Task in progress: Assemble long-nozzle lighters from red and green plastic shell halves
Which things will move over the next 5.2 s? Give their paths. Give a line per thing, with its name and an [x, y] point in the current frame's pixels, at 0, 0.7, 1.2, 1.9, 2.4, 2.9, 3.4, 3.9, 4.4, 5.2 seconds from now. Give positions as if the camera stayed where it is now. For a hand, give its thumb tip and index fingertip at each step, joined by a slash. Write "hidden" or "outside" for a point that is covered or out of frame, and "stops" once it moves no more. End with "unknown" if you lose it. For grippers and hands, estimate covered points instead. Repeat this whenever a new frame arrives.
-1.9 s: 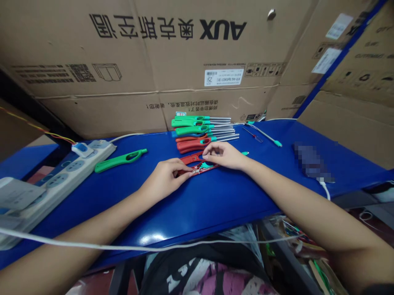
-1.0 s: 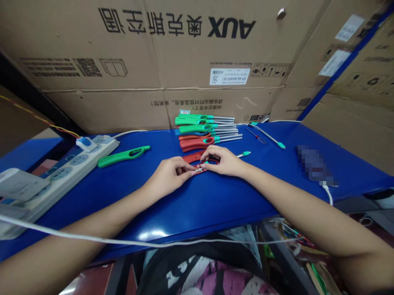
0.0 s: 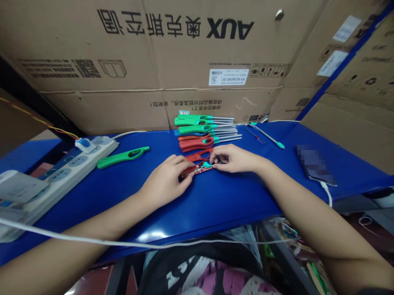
red lighter body with metal nozzle: [200, 170] [204, 168] [204, 170] [201, 171] [200, 172] [200, 173] [199, 167] [198, 157] [198, 158] [197, 162]
red plastic shell half: [195, 157] [195, 157] [193, 156] [200, 159] [199, 168] [199, 170] [198, 165] [199, 156] [199, 156] [197, 160]
left hand: [192, 173]/[196, 169] [200, 183]/[209, 170] [198, 182]/[208, 174] [190, 165]/[194, 157] [191, 173]/[193, 169] [191, 175]/[191, 171] [190, 171]/[190, 166] [186, 162]/[184, 160] [189, 164]/[187, 153] [192, 168]/[185, 169]
right hand: [216, 166]/[211, 166] [214, 166]/[212, 167] [214, 158]/[208, 158] [210, 152]/[210, 152] [209, 171]/[203, 162] [209, 174]/[202, 165] [209, 171]/[203, 165] [209, 161]/[208, 157] [210, 166]/[207, 155] [207, 164]/[202, 155]

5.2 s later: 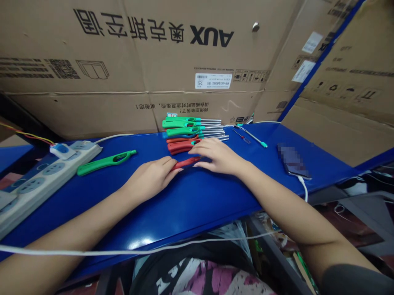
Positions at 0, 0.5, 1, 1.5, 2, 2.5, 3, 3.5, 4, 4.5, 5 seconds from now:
red lighter body with metal nozzle: [185, 164] [179, 157] [181, 164] [181, 169] [185, 171] [195, 171] [198, 174] [193, 180] [194, 178] [198, 173] [198, 173]
red plastic shell half: [185, 162] [179, 156] [179, 163] [179, 168] [184, 170] [194, 170] [197, 174] [193, 179] [193, 177] [197, 172] [197, 172]
small screwdriver: [243, 138] [243, 138] [243, 138] [243, 138] [243, 138] [242, 135] [257, 103] [160, 162] [164, 157] [190, 147] [195, 142]
left hand: [180, 171]/[174, 172] [173, 164]/[169, 162] [177, 168]/[180, 157] [177, 172]/[181, 164] [182, 178]/[185, 164] [183, 179]/[185, 170] [187, 185]/[192, 174] [189, 187]/[196, 181] [190, 187]/[197, 179] [186, 170]/[184, 160] [180, 161]/[180, 161]
right hand: [195, 165]/[190, 157] [209, 150]/[207, 148] [198, 165]/[195, 158] [196, 165]/[201, 164] [201, 165]/[202, 162] [242, 137]/[245, 136] [260, 99]/[259, 102] [170, 160]/[171, 159] [175, 151]/[176, 152] [198, 128]/[198, 138] [202, 125]/[202, 136]

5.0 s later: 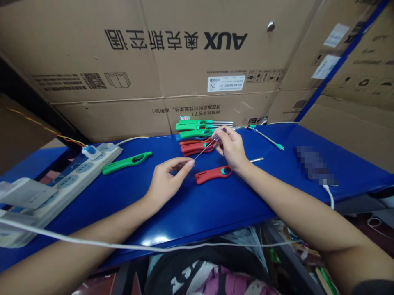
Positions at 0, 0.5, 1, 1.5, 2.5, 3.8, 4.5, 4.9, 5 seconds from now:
small screwdriver: [210, 144] [211, 146] [210, 146] [210, 147] [212, 148] [205, 152] [204, 155] [208, 155] [206, 158]
left hand: [194, 163]/[194, 162] [199, 168]/[196, 165] [196, 166]/[194, 166] [197, 168]/[196, 168] [204, 177]/[204, 179] [202, 183]/[202, 168] [203, 184]/[201, 176] stops
right hand: [216, 127]/[215, 137] [217, 128]/[216, 138] [216, 129]/[215, 139] [214, 130]/[214, 139] [201, 148]/[202, 134] [201, 153]/[194, 132] [195, 160]/[188, 141] [196, 159]/[189, 146] [199, 156]/[186, 142]

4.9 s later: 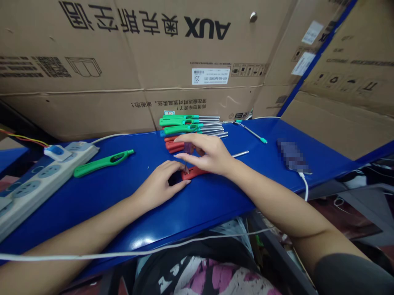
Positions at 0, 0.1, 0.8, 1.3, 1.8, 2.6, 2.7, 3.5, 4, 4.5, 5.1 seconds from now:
small screwdriver: [188, 152] [185, 154] [189, 150] [188, 151] [184, 155] [185, 156] [183, 155] [182, 155] [182, 157] [181, 156] [186, 155]
right hand: [178, 156]/[172, 142] [182, 152]/[167, 138] [181, 152]/[178, 142] [181, 149]/[178, 140] [184, 150]/[169, 143] [181, 154]/[172, 146] [183, 150]/[167, 139] [183, 151]/[164, 140] [184, 149]/[165, 147] [182, 153]/[168, 149] [178, 163]/[175, 154]

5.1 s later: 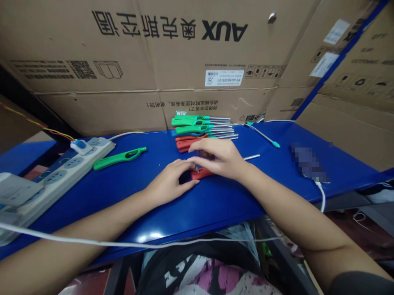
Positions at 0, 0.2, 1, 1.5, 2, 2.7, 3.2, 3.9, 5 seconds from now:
red lighter body with metal nozzle: [203, 174] [202, 173] [198, 175] [199, 174] [199, 176] [193, 174] [188, 134] [196, 138] [191, 139]
red plastic shell half: [202, 173] [201, 173] [198, 174] [198, 174] [199, 175] [191, 172] [187, 133] [196, 137] [190, 138]
small screwdriver: [198, 155] [195, 156] [193, 157] [194, 158] [192, 162] [241, 115] [254, 121] [254, 122] [255, 128]
green plastic shell half: [119, 157] [119, 157] [119, 157] [119, 157] [119, 157] [119, 157] [119, 157] [119, 157] [128, 155]
green plastic shell half: [119, 160] [119, 160] [119, 160] [119, 160] [119, 160] [119, 160] [119, 160] [119, 160] [129, 157]
left hand: [198, 181]/[198, 172] [198, 181]/[196, 175] [198, 180]/[197, 173] [198, 180]/[198, 172] [199, 181]/[198, 176] [187, 176]/[193, 172] [184, 135]/[186, 131] [192, 143]/[191, 138] [127, 158]/[130, 145]
right hand: [190, 162]/[187, 153] [194, 154]/[180, 147] [193, 159]/[179, 151] [192, 163]/[181, 156] [191, 161]/[180, 160] [252, 100]/[249, 102] [258, 120]/[262, 118] [254, 120]/[258, 117] [256, 125]/[253, 122]

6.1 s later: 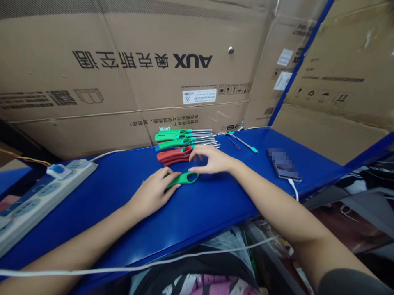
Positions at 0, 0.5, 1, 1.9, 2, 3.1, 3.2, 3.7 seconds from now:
green plastic shell half: [183, 180] [181, 179] [180, 179] [191, 190] [191, 190] [183, 187] stops
metal nozzle tube with teal tip and wires: [243, 142] [243, 142] [243, 142] [243, 142] [242, 140] [226, 127] [217, 140] [205, 159]
left hand: [179, 183]/[182, 174] [176, 183]/[178, 175] [177, 183]/[177, 174] [179, 182]/[179, 174] [187, 193]/[186, 182] [174, 192]/[176, 193] [174, 192]/[176, 191] [172, 179]/[163, 168]
right hand: [190, 172]/[192, 164] [194, 182]/[193, 171] [191, 173]/[192, 173] [197, 164]/[205, 165] [218, 134]/[218, 134] [225, 129]/[227, 129] [213, 142]/[216, 142] [199, 163]/[201, 160]

